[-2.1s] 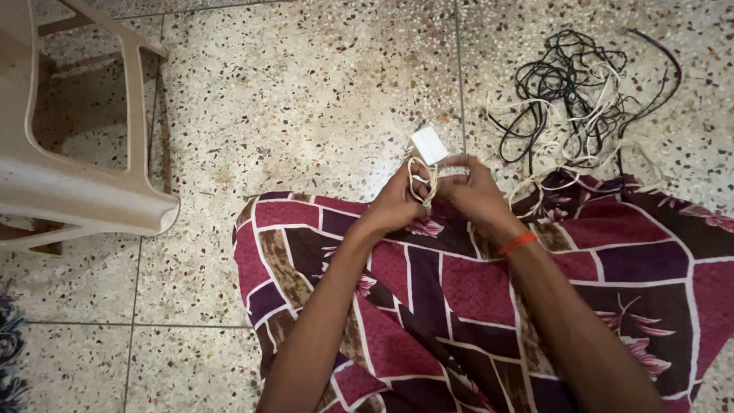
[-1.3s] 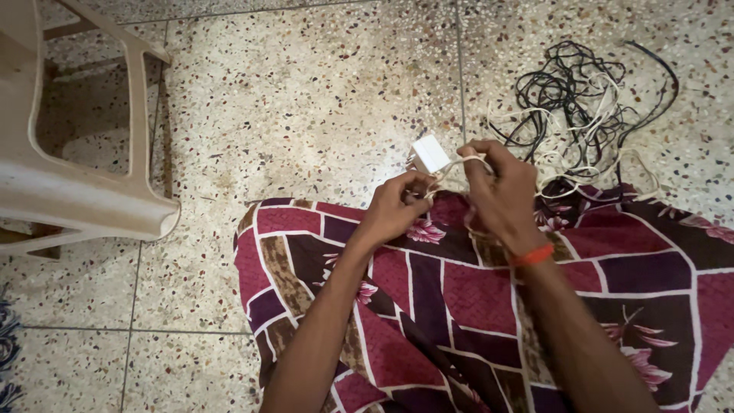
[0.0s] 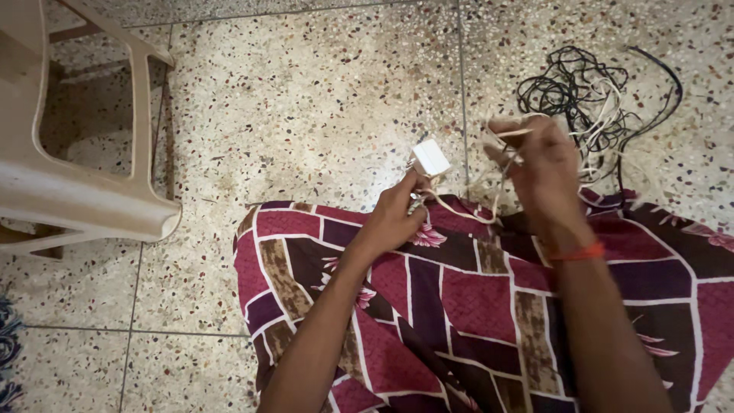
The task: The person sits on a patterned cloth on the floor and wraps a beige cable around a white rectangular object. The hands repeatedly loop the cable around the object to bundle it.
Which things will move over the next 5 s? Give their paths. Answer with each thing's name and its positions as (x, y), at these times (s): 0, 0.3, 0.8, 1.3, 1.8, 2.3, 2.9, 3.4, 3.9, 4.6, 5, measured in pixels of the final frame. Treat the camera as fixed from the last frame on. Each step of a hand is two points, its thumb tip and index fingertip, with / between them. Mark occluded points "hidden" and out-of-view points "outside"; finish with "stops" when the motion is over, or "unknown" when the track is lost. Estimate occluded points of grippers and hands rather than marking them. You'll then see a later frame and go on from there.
beige cable: (442, 200) (437, 198) (435, 197) (419, 178) (416, 176) (420, 175) (429, 180) (429, 180) (428, 179) (426, 179) (432, 194)
left hand: (423, 206)/(425, 182) (419, 205)/(426, 199) (415, 205)/(424, 197) (415, 208)/(424, 204) (421, 193)/(425, 175) (425, 194)/(423, 172) (419, 189)/(425, 177) (414, 188)/(423, 179) (424, 183)/(420, 176) (413, 172)/(418, 175) (425, 179)/(434, 179)
right hand: (535, 121)/(520, 139) (551, 129)/(555, 127) (543, 134)/(551, 142) (459, 192)/(475, 165) (570, 107)/(554, 130) (446, 179)/(448, 157) (442, 165)/(444, 163) (446, 161)/(448, 161) (446, 163)/(450, 163) (438, 184)/(444, 160) (445, 178)/(438, 167)

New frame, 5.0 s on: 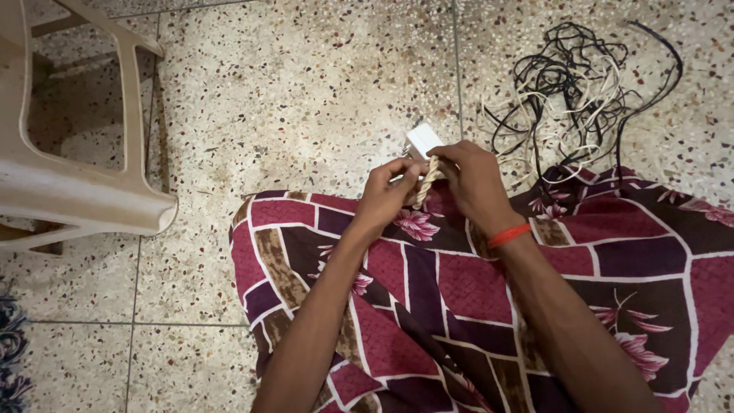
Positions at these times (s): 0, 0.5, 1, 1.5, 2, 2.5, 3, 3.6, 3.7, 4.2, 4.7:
beige cable: (428, 181) (436, 181) (439, 178) (441, 179) (428, 179) (434, 188) (442, 185) (432, 186) (430, 186) (436, 174) (435, 172)
left hand: (420, 167)/(429, 167) (431, 180)/(429, 159) (431, 184)/(428, 160) (428, 178)/(423, 165) (415, 169)/(405, 158) (403, 184)/(396, 155) (430, 207)/(433, 179) (310, 148)/(318, 145) (296, 150)/(300, 151) (431, 190)/(434, 173) (443, 220)/(445, 211)
right hand: (440, 165)/(434, 153) (444, 163)/(436, 148) (447, 182)/(441, 158) (445, 176)/(437, 159) (429, 178)/(432, 163) (441, 173)/(443, 167) (441, 171)/(447, 166) stops

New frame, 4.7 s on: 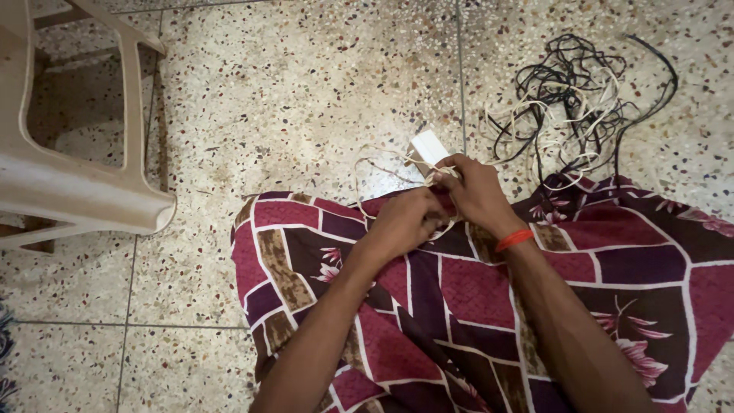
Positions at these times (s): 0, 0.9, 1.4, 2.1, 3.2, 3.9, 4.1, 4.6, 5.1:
tangle of black and white cables: (568, 103) (568, 103) (560, 105) (527, 115) stops
left hand: (443, 225)/(445, 216) (453, 209)/(445, 202) (361, 151)/(361, 145) (288, 156)/(290, 150) (421, 201)/(422, 184) (428, 180)/(431, 163) (430, 178)/(430, 171) (423, 187)/(429, 168) (430, 183)/(420, 159)

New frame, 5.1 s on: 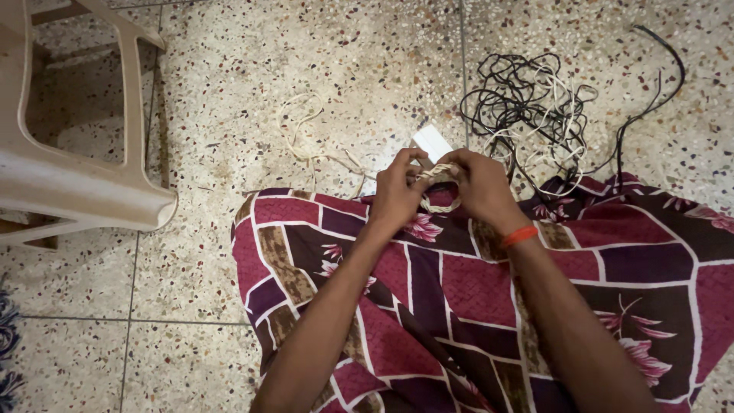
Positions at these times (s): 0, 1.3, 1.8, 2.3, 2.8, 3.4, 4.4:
beige cable: (438, 184) (435, 187) (434, 184) (431, 186) (427, 177) (430, 185) (420, 177)
left hand: (432, 179)/(423, 155) (430, 184)/(421, 172) (425, 186)/(420, 170) (423, 180)/(424, 161) (413, 169)/(408, 169) (424, 162)/(421, 149) (384, 151)/(379, 150)
right hand: (452, 168)/(445, 159) (450, 174)/(442, 165) (452, 170)/(449, 156) (438, 177)/(439, 160) (448, 160)/(447, 145) (450, 175)/(433, 150) (439, 166)/(437, 153)

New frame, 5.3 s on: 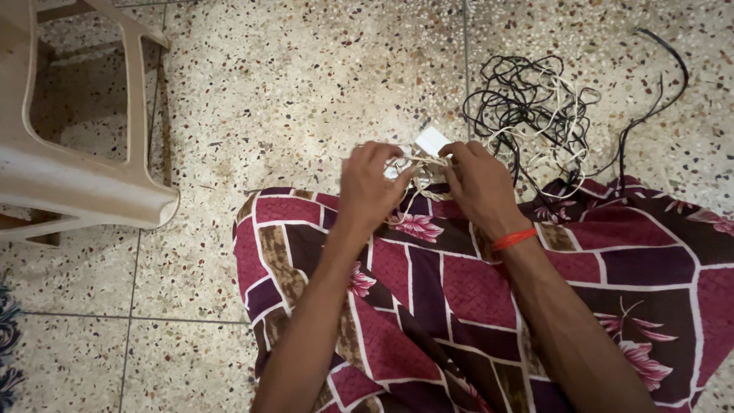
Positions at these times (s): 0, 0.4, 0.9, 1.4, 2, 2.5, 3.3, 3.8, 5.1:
left hand: (414, 173)/(397, 157) (424, 195)/(419, 192) (428, 195)/(428, 188) (413, 167)/(430, 173) (391, 170)/(375, 162) (432, 206)/(431, 199) (259, 134)/(267, 143) (417, 223)/(402, 200) (292, 130)/(276, 117)

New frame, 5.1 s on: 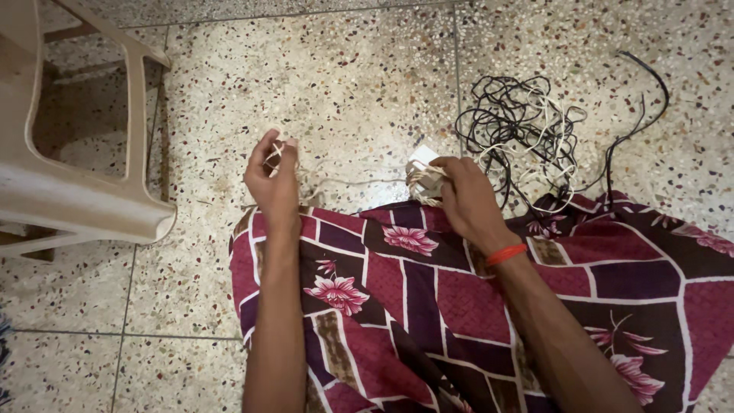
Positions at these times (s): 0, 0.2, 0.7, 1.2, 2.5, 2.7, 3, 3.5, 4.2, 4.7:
beige cable: (422, 181) (423, 180) (425, 187) (428, 187) (420, 194) (422, 202) (420, 199) (424, 188) stops
left hand: (293, 145)/(277, 132) (315, 158)/(291, 140) (417, 183)/(422, 164) (411, 178)/(408, 176) (409, 167)/(410, 163) (408, 167)/(408, 164) (406, 168)/(406, 163) (424, 184)/(417, 163) (418, 206)/(419, 162) (410, 176)/(409, 162)
right hand: (448, 183)/(439, 165) (437, 184)/(438, 169) (431, 186)/(429, 172) (431, 184)/(423, 175) (429, 189)/(423, 173) (429, 189)/(424, 175) (427, 190)/(423, 172) (439, 180)/(429, 162) (440, 180)/(427, 167) (443, 177)/(438, 161)

